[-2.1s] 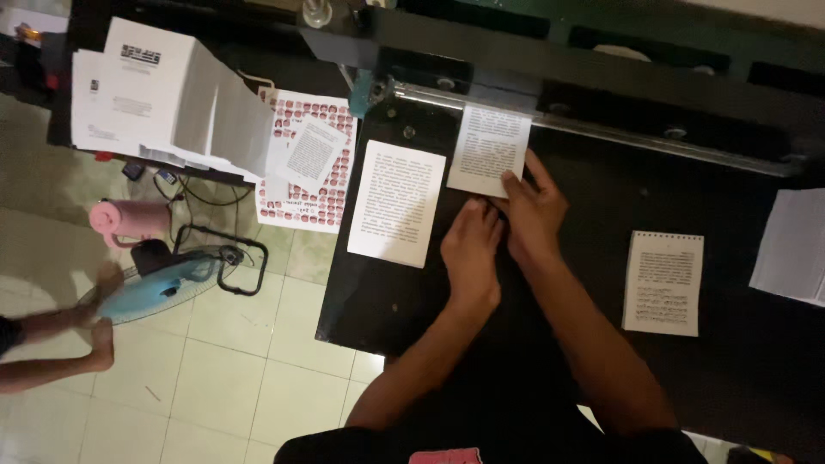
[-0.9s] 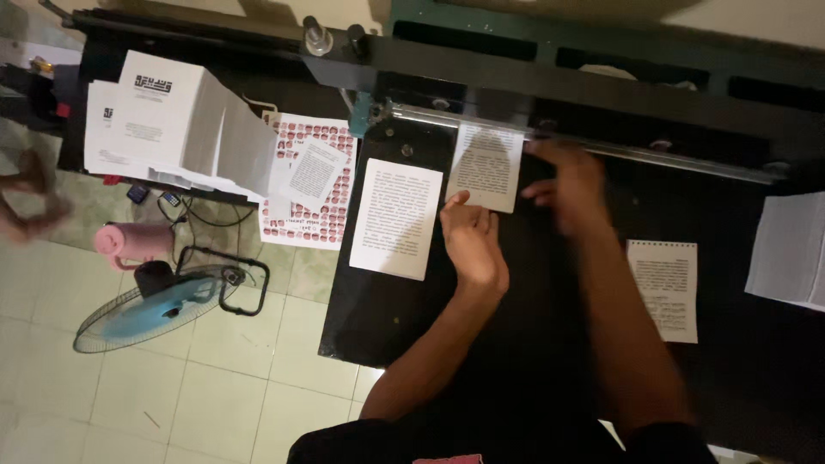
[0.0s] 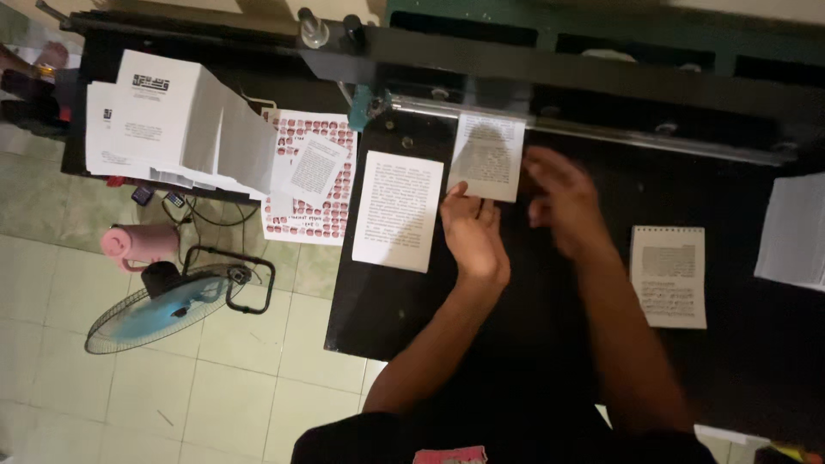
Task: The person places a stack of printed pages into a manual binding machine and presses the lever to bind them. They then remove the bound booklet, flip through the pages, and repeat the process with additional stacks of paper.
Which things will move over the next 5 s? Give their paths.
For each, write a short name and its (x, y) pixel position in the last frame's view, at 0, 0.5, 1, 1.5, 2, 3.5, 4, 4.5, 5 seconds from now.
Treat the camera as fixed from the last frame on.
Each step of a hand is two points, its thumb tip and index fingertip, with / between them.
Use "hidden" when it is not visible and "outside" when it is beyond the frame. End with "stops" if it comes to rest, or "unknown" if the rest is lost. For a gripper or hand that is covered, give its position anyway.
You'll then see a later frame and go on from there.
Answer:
stack of printed pages: (487, 156) (483, 156) (481, 157) (481, 158) (480, 158) (463, 155) (478, 152) (475, 156) (484, 157)
left hand: (459, 197)/(461, 186) (447, 197)/(453, 183) (453, 212)/(451, 196) (467, 222)/(454, 205) (462, 217)/(449, 203) (472, 212)/(452, 190) (467, 221)/(451, 201) (461, 225)/(448, 204) (457, 219)/(446, 200)
right hand: (529, 178)/(530, 162) (517, 196)/(523, 192) (500, 194)/(514, 195) (500, 197)/(520, 188) (512, 185)/(528, 163) (461, 181)/(455, 134) (467, 195)/(457, 177) (482, 175)/(470, 152) (508, 180)/(518, 155)

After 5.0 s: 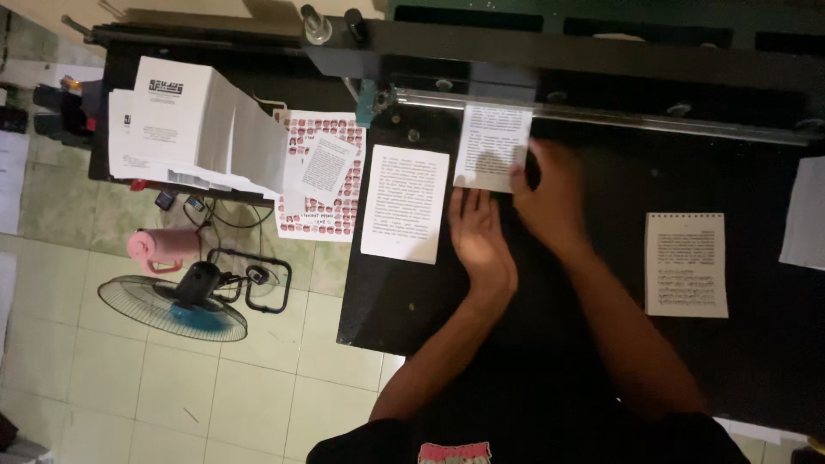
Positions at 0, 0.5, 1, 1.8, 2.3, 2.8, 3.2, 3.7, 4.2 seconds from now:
stack of printed pages: (492, 148) (491, 149) (492, 150) (490, 146) (497, 152) (565, 232) (769, 258) (688, 264) (688, 264)
left hand: (466, 212)/(455, 193) (465, 211)/(454, 194) (476, 211)/(454, 195) (480, 216)/(454, 198) (482, 234)/(464, 216) (550, 249)/(544, 232) (559, 275)/(555, 253) (538, 296)/(541, 280) (473, 295)/(475, 280)
right hand: (517, 171)/(527, 146) (500, 183)/(505, 158) (502, 190)/(508, 159) (498, 153)/(519, 160) (518, 174)/(526, 172) (596, 267)/(605, 249) (737, 312)/(769, 292) (551, 259)/(566, 236) (399, 271)/(386, 248)

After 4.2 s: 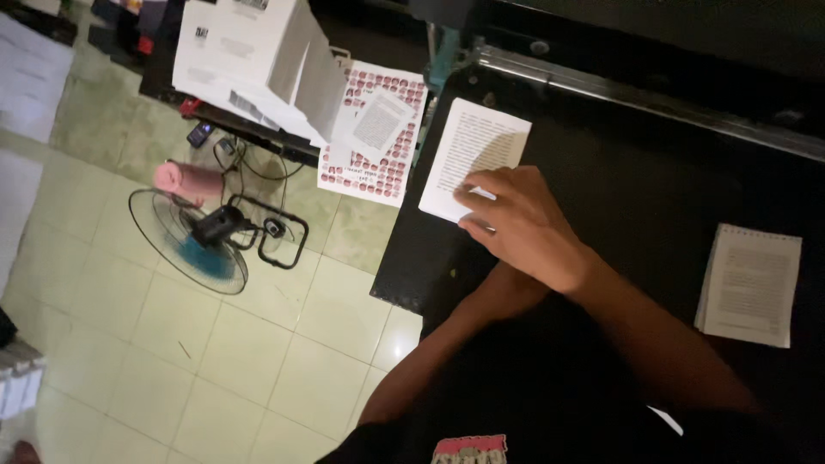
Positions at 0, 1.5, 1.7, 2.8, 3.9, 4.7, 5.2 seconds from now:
stack of printed pages: (473, 157) (592, 235) (612, 256) (596, 261) (585, 220) (567, 133) (569, 140)
left hand: (522, 272)/(525, 257) (579, 252)/(574, 225) (594, 275)/(594, 254) (586, 264)/(583, 252) (575, 249)/(562, 224) (557, 204)/(540, 194) (557, 203)/(541, 193)
right hand: (462, 228)/(455, 202) (603, 302)/(630, 273) (604, 274)/(622, 244) (580, 268)/(601, 260) (602, 266)/(635, 242) (586, 160)/(604, 144) (592, 169)/(610, 153)

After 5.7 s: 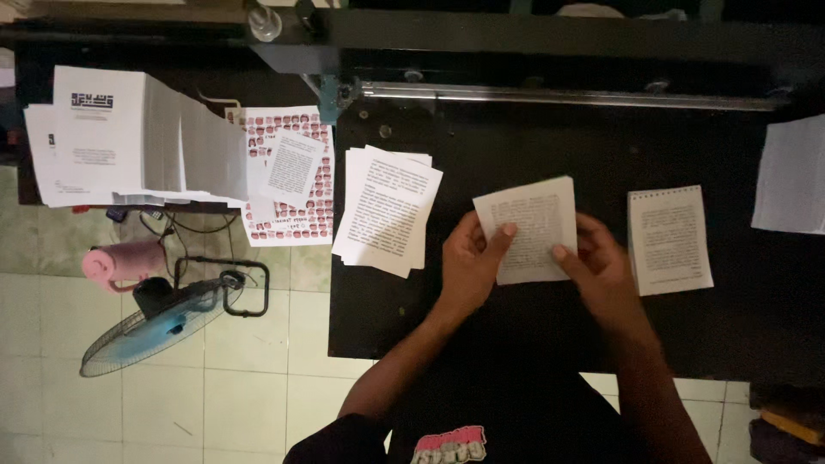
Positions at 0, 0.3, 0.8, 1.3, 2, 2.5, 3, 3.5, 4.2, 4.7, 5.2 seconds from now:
stack of printed pages: (528, 229) (546, 222) (545, 240) (535, 261) (519, 249) (489, 196) (472, 148) (472, 138) (473, 132) stops
left hand: (516, 231)/(508, 218) (501, 239)/(484, 217) (521, 255)/(480, 215) (521, 273)/(519, 262) (517, 255)/(506, 245) (486, 223)/(469, 214) (470, 216)/(465, 210) (470, 218)/(468, 209) (472, 220)/(469, 208) (491, 203)/(458, 181) (508, 239)/(485, 208)
right hand: (552, 260)/(561, 230) (568, 253)/(579, 250) (566, 260)/(575, 262) (532, 298)/(552, 268) (543, 281)/(563, 238) (516, 218)/(524, 203) (493, 172)/(502, 170) (494, 164)/(499, 159) (493, 150)/(499, 144) (492, 151)/(497, 143) (497, 153)/(503, 147)

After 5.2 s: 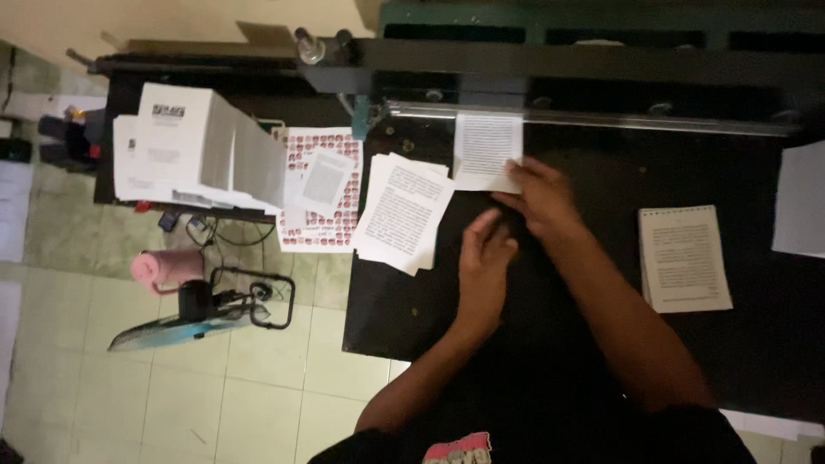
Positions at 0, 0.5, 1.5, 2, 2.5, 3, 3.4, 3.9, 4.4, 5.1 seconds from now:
stack of printed pages: (489, 152) (479, 211) (389, 212) (392, 211) (434, 240) (533, 263) (530, 261) (519, 219) (485, 168) (484, 151)
left hand: (514, 249)/(494, 221) (426, 251)/(418, 227) (362, 228)/(355, 204) (372, 240)/(351, 213) (398, 271)/(385, 254) (518, 275)/(508, 268) (512, 273)/(507, 264) (520, 245)/(500, 226) (496, 240)/(479, 230) (510, 211)/(497, 185)
right hand: (509, 174)/(516, 170) (507, 237)/(510, 222) (422, 276)/(404, 244) (420, 278)/(405, 248) (460, 273)/(477, 228) (525, 276)/(532, 267) (522, 274)/(530, 266) (547, 255)/(560, 230) (510, 196)/(522, 178) (506, 170)/(516, 151)

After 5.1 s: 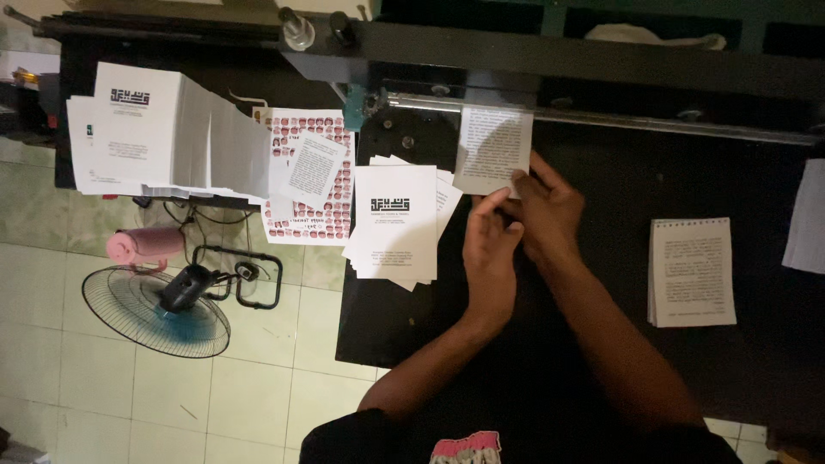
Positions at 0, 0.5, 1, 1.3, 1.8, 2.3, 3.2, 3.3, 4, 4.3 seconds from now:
stack of printed pages: (494, 152) (496, 153) (512, 178) (565, 262) (716, 273) (687, 276) stops
stack of pages with logo cover: (398, 222) (398, 222) (398, 222) (398, 222) (398, 222) (398, 222) (392, 224) (394, 226) (452, 270) (538, 321)
left hand: (522, 227)/(508, 197) (526, 230)/(509, 185) (519, 264)/(491, 245) (548, 290)/(516, 269) (571, 320)/(553, 293) (453, 336)/(455, 333) (374, 251)/(344, 218) (374, 253)/(344, 219) (431, 309)/(405, 265) (510, 334)/(509, 328)
right hand: (517, 177)/(528, 155) (517, 177)/(528, 154) (542, 211)/(552, 188) (604, 298)/(610, 270) (663, 313)/(695, 287) (424, 309)/(426, 275) (389, 253)/(432, 198) (389, 252)/(435, 196) (456, 292)/(478, 269) (526, 325)/(540, 328)

